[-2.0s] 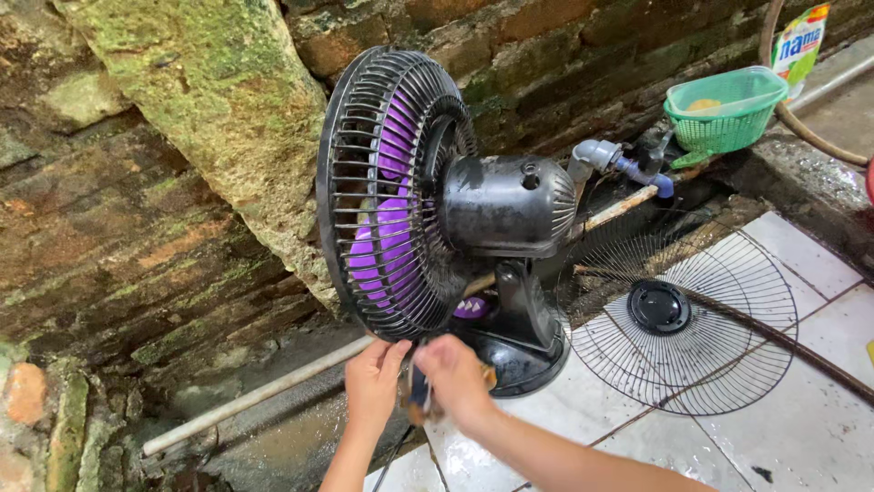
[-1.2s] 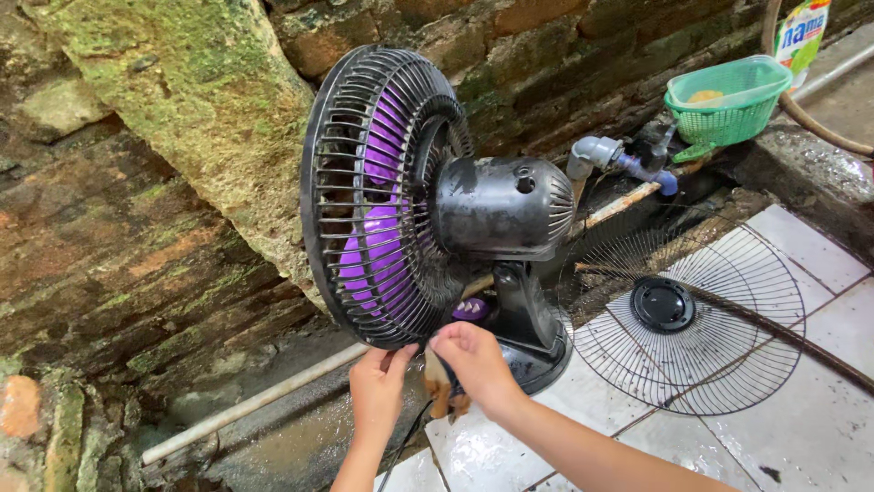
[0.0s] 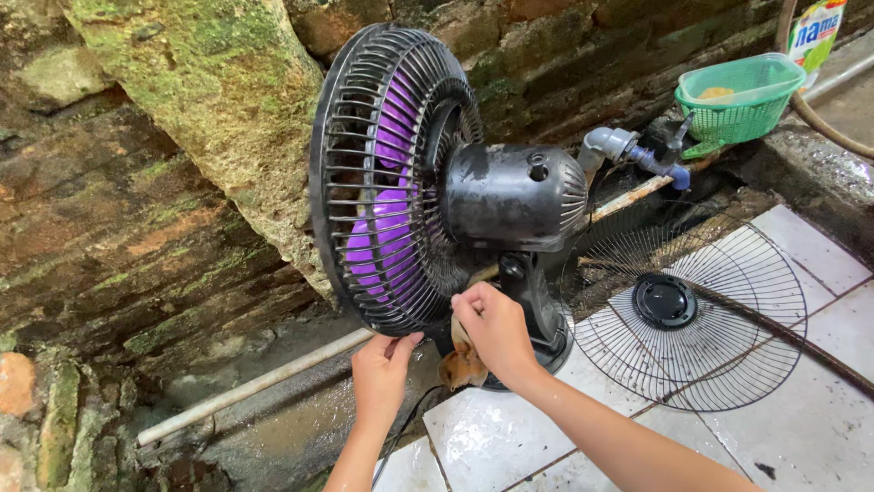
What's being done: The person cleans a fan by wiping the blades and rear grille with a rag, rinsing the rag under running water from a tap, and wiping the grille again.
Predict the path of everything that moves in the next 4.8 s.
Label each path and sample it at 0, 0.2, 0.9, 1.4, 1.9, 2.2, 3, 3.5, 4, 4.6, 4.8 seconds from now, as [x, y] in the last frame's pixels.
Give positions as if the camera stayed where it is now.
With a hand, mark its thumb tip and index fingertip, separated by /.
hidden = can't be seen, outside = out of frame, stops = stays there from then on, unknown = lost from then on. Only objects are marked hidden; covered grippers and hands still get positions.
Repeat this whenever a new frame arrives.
brown stained rag: [463, 355] [446, 355] [429, 381] [476, 329] [474, 334] [449, 362] [453, 341] [444, 358] [460, 343] stops
right hand: [455, 301]/[463, 309] [451, 312]/[456, 318] [432, 337]/[421, 342] [492, 255]/[479, 255] [477, 281]/[474, 276] [445, 324]/[441, 324] [456, 307]/[465, 307] [442, 329]/[452, 323] [469, 308]/[474, 299] [462, 301]/[475, 296] [459, 302]/[476, 304]

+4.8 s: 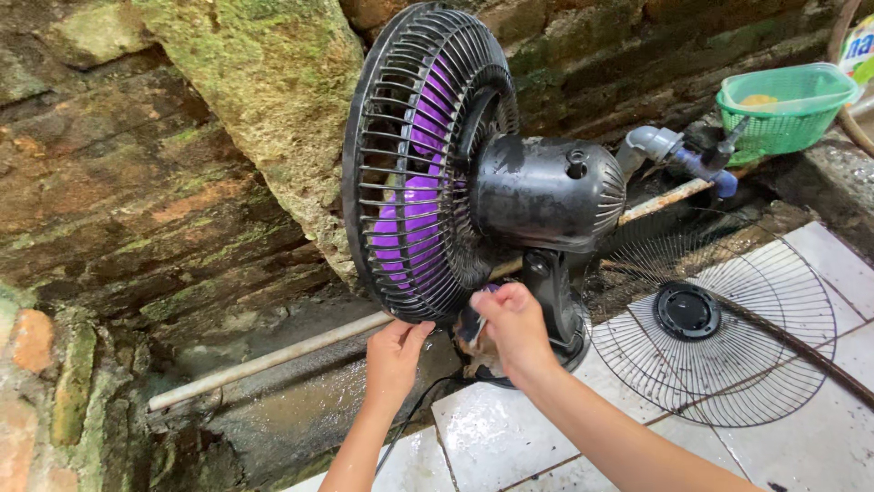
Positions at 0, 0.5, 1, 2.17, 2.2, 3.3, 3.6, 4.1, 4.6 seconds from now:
brown stained rag: [477, 339] [441, 361] [437, 349] [479, 324] [477, 319] [458, 287] [473, 267] [496, 302] [487, 344]
left hand: [428, 324]/[428, 322] [425, 326]/[425, 323] [425, 325]/[426, 327] [421, 325]/[424, 317] [421, 325]/[424, 316] [420, 326]/[419, 334] stops
right hand: [476, 296]/[493, 299] [446, 331]/[454, 324] [447, 323]/[455, 314] [481, 289]/[488, 285] [479, 289]/[485, 286] [463, 296]/[448, 269] [482, 241]/[473, 208] [488, 264]/[491, 241] [469, 267]/[461, 223]

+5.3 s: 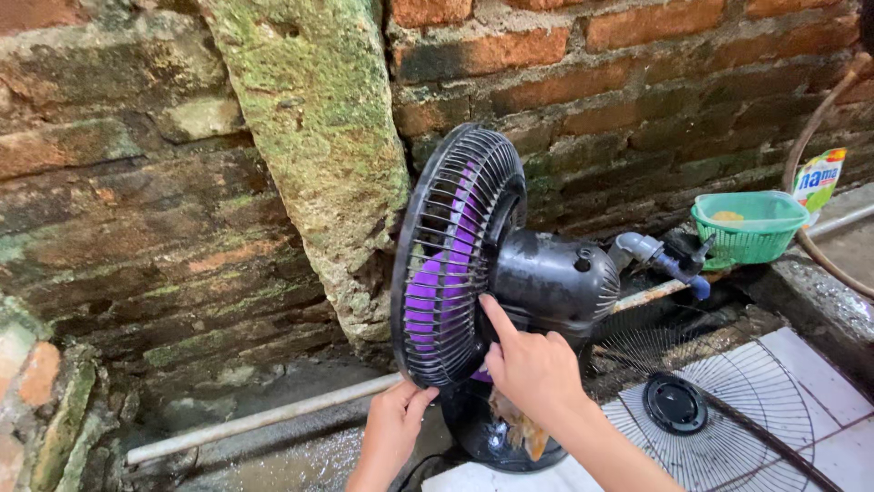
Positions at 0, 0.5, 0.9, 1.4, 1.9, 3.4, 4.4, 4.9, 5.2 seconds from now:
brown stained rag: [520, 422] [597, 414] [707, 354] [672, 357] [647, 359] [656, 352] [696, 402] [717, 415] [704, 405]
black tap handle: [702, 251] [702, 251] [702, 251] [711, 257] [720, 266] [725, 252] stops
left hand: [433, 391]/[419, 402] [430, 392]/[423, 394] [713, 381]/[705, 360] [699, 272]/[710, 256] [730, 285]/[728, 268] [724, 258]/[715, 257] [686, 368]/[706, 388] [717, 412]/[733, 414] [718, 411]/[702, 422]
right hand: [495, 347]/[485, 291] [640, 355]/[604, 324] [713, 321]/[691, 326] [670, 285]/[654, 268] [694, 284]/[681, 267] [676, 310]/[665, 304] [702, 366]/[712, 364] [720, 359]/[688, 337] [692, 346]/[694, 363]

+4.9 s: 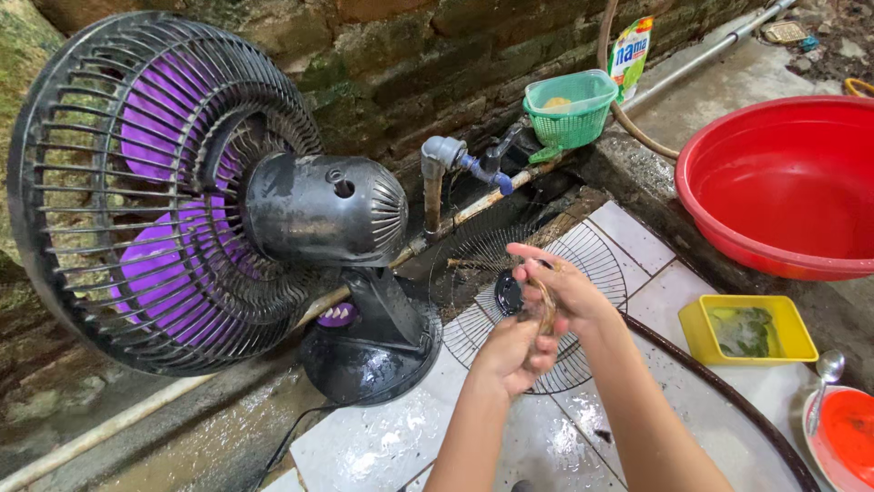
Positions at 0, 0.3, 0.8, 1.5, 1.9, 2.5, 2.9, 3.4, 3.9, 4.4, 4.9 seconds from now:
black table fan with purple blades: [249, 208] [249, 208] [249, 208] [249, 208] [249, 208] [249, 208] [259, 205] [264, 203] stops
brown stained rag: [541, 312] [534, 304] [548, 290] [479, 350] [424, 384] [313, 334] [242, 291] [266, 302] [288, 294] [289, 285] [280, 296]
left hand: [543, 308]/[555, 306] [542, 308]/[535, 320] [512, 292]/[497, 301] [455, 414]/[441, 359] [418, 420]/[404, 393] [273, 337]/[265, 325] [227, 312]/[198, 263] [235, 315]/[200, 265] [236, 316]/[203, 266] stops
right hand: [533, 259]/[512, 243] [520, 251]/[523, 267] [556, 249]/[534, 264] [474, 343]/[456, 306] [433, 351]/[406, 292] [324, 287]/[296, 262] [252, 299]/[234, 259] [282, 318]/[261, 292] [292, 315]/[260, 296] [294, 305]/[259, 279] [286, 308]/[252, 288]

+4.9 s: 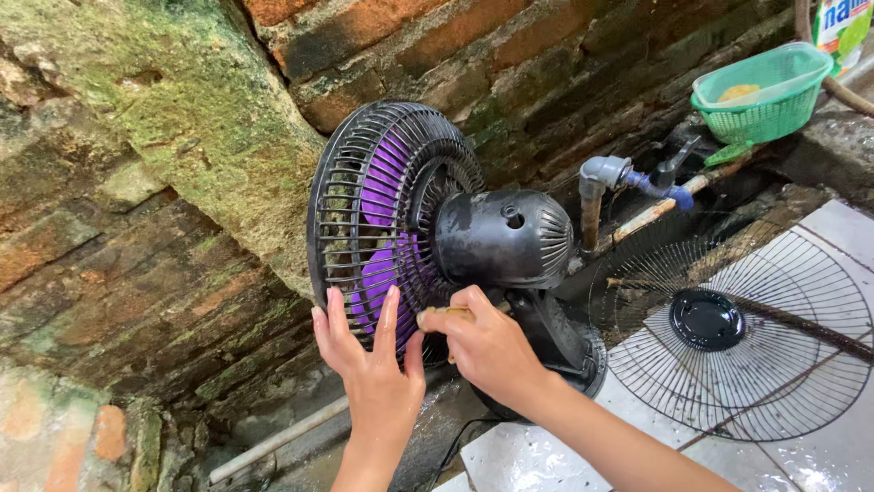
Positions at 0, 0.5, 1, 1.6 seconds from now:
brown stained rag: [449, 317] [448, 296] [463, 344] [509, 406]
left hand: [417, 334]/[397, 291] [412, 335]/[390, 290] [410, 334]/[391, 287] [480, 378]/[478, 386]
right hand: [454, 327]/[427, 310] [448, 321]/[417, 290] [446, 329]/[434, 324] [486, 341]/[485, 342]

